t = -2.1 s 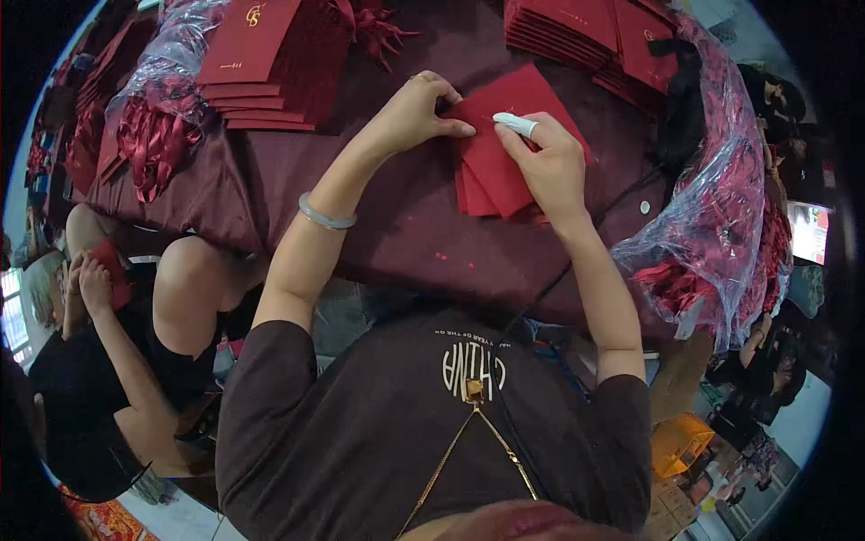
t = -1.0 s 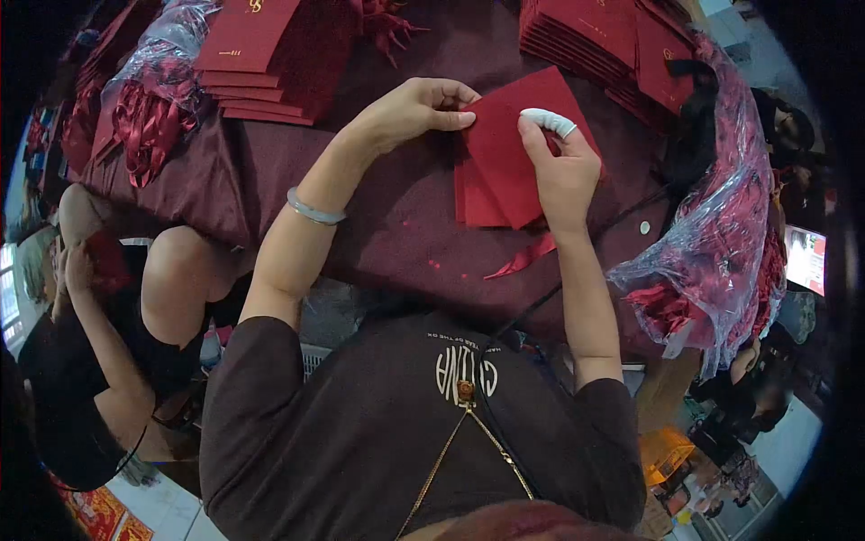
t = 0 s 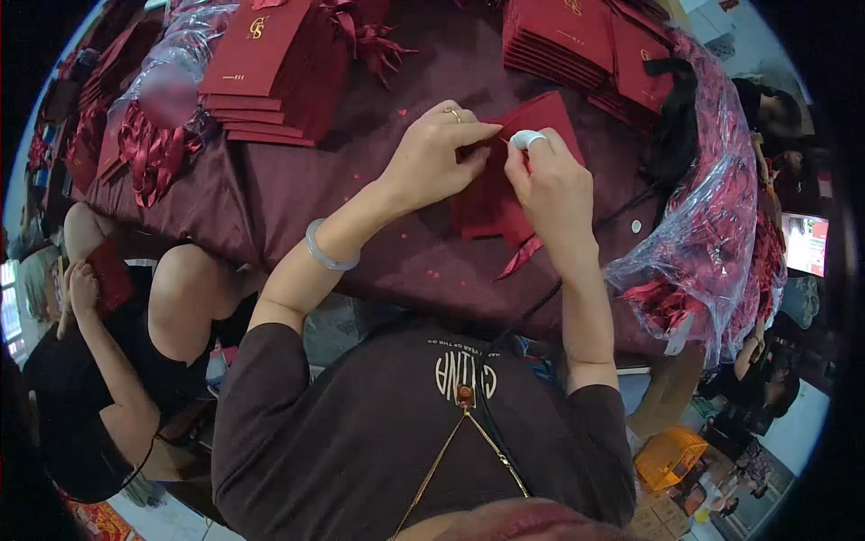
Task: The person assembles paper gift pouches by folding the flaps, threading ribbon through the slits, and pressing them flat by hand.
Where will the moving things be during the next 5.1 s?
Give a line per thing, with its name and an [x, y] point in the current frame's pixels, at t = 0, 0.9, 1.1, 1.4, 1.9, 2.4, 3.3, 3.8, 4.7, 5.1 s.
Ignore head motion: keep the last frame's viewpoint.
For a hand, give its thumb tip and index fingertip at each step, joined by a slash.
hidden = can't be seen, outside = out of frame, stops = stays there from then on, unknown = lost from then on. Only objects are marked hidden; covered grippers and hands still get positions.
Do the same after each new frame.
red paper gift pouch with gold logo: [520, 160] [526, 177] [526, 174] [530, 172] [531, 158] [529, 153] [514, 160] [507, 195] [513, 191] [510, 198]
red satin ribbon: [530, 246] [530, 250] [530, 252] [530, 254] [533, 249] [536, 250] [541, 260] [513, 223] [505, 204] [499, 172]
left hand: [485, 151]/[498, 131] [488, 150]/[492, 130] [487, 153]/[492, 130] [489, 150]/[493, 128] [484, 147]/[494, 122] [472, 135]/[488, 124] [490, 166]/[486, 151] [480, 173]/[481, 168] [485, 163]/[488, 146] [481, 177]/[494, 166]
right hand: [512, 150]/[521, 147] [515, 153]/[516, 151] [516, 151]/[517, 151] [516, 148]/[520, 148] [515, 145]/[518, 142] [515, 149]/[519, 139] [514, 151]/[514, 139] [514, 170]/[511, 153] [504, 172]/[518, 155] [498, 182]/[508, 170]

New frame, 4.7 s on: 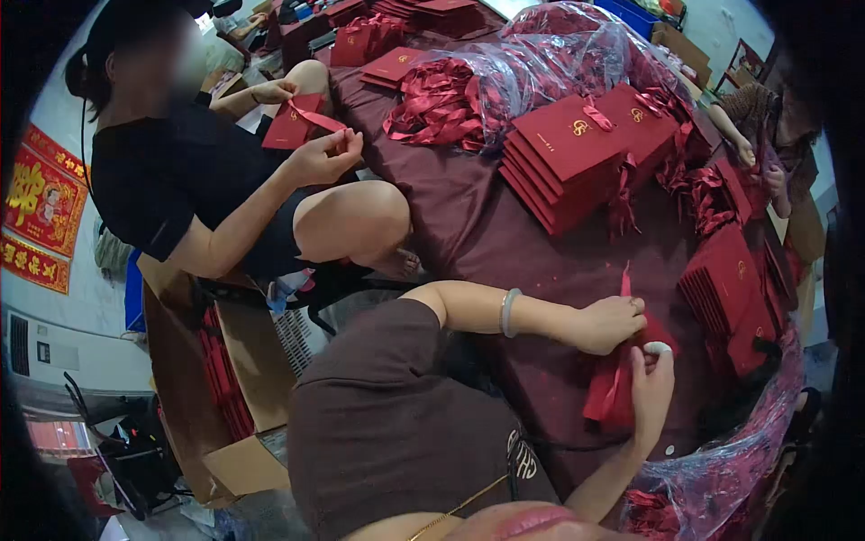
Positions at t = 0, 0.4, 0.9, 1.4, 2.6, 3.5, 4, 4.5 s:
red satin ribbon: [619, 372] [631, 350] [639, 381] [652, 390] [631, 365] [632, 378] stops
left hand: [629, 338]/[638, 329] [618, 345]/[629, 344] [629, 333]/[638, 327] [647, 346]/[652, 339] [643, 342]/[649, 338] [650, 353]/[661, 338] [648, 344]/[663, 336] [644, 348]/[661, 337]
right hand: [637, 351]/[650, 348] [628, 355]/[637, 353] [654, 435]/[662, 425] [663, 431]/[677, 412] [661, 356]/[665, 354] [669, 362]/[667, 362] stops

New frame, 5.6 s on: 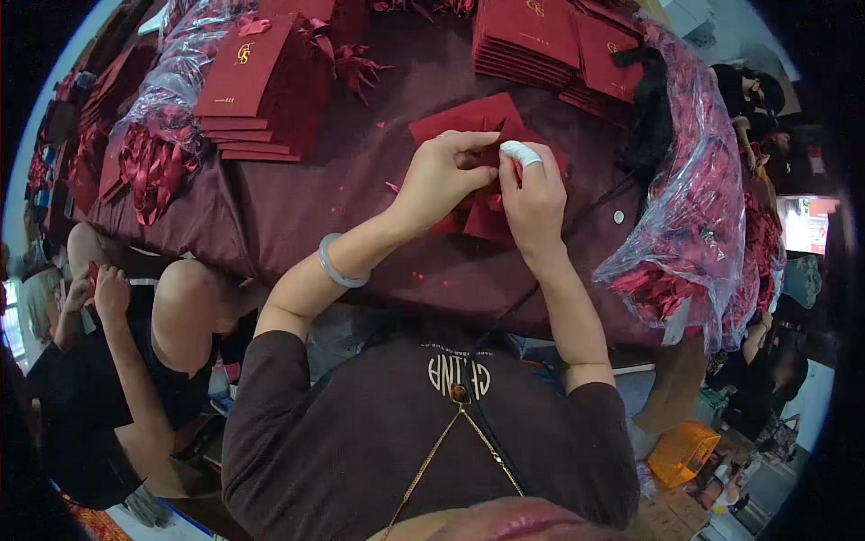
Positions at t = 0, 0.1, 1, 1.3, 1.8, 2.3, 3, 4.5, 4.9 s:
red paper gift pouch with gold logo: [508, 184] [508, 185] [512, 200] [513, 208] [510, 219] [523, 222] [595, 231] [575, 248] [586, 244]
red satin ribbon: [496, 202] [495, 202] [516, 212] [515, 222] [510, 234] [490, 135] [549, 226] [521, 202] [545, 135]
left hand: [492, 173]/[494, 136] [490, 175]/[492, 137] [481, 159]/[491, 147] [480, 162]/[503, 155] [486, 171]/[505, 167] [452, 100]/[457, 98] [517, 203]/[534, 220] [476, 166]/[477, 177] [531, 209]/[555, 155]
right hand: [506, 155]/[512, 146] [504, 157]/[511, 147] [554, 144]/[553, 125] [546, 154]/[545, 142] [548, 166]/[547, 164] [585, 159]/[566, 154] [618, 152]/[591, 162] [585, 172]/[579, 195] [571, 195]/[554, 210]

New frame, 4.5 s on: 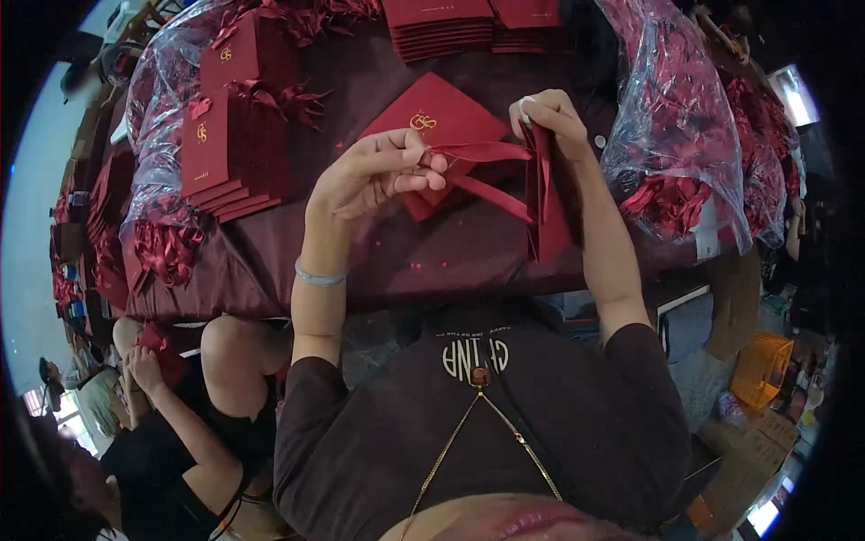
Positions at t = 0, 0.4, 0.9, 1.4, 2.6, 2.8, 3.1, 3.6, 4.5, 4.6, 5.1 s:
red paper gift pouch with gold logo: [549, 187] [547, 176] [524, 182] [470, 172] [465, 167] [462, 163] [460, 164] [452, 169] [459, 173] stops
red satin ribbon: [476, 162] [468, 92] [436, 135] [463, 117] stops
red satin ribbon: hidden hidden hidden hidden [694, 165] [728, 166] [500, 243] [478, 262] [484, 269] stops
left hand: [406, 148]/[411, 156] [465, 164]/[460, 105] [499, 189]/[471, 115] [421, 135]/[415, 106] [420, 143]/[405, 132] [413, 140]/[403, 133] [407, 136]/[403, 128] [405, 136]/[404, 136] [420, 166]/[408, 139] [422, 165]/[409, 138] [421, 158]/[411, 136]
right hand: [524, 108]/[533, 133] [507, 135]/[498, 156] [462, 180]/[455, 168] [638, 221]/[629, 202] [755, 88]/[732, 56] unknown

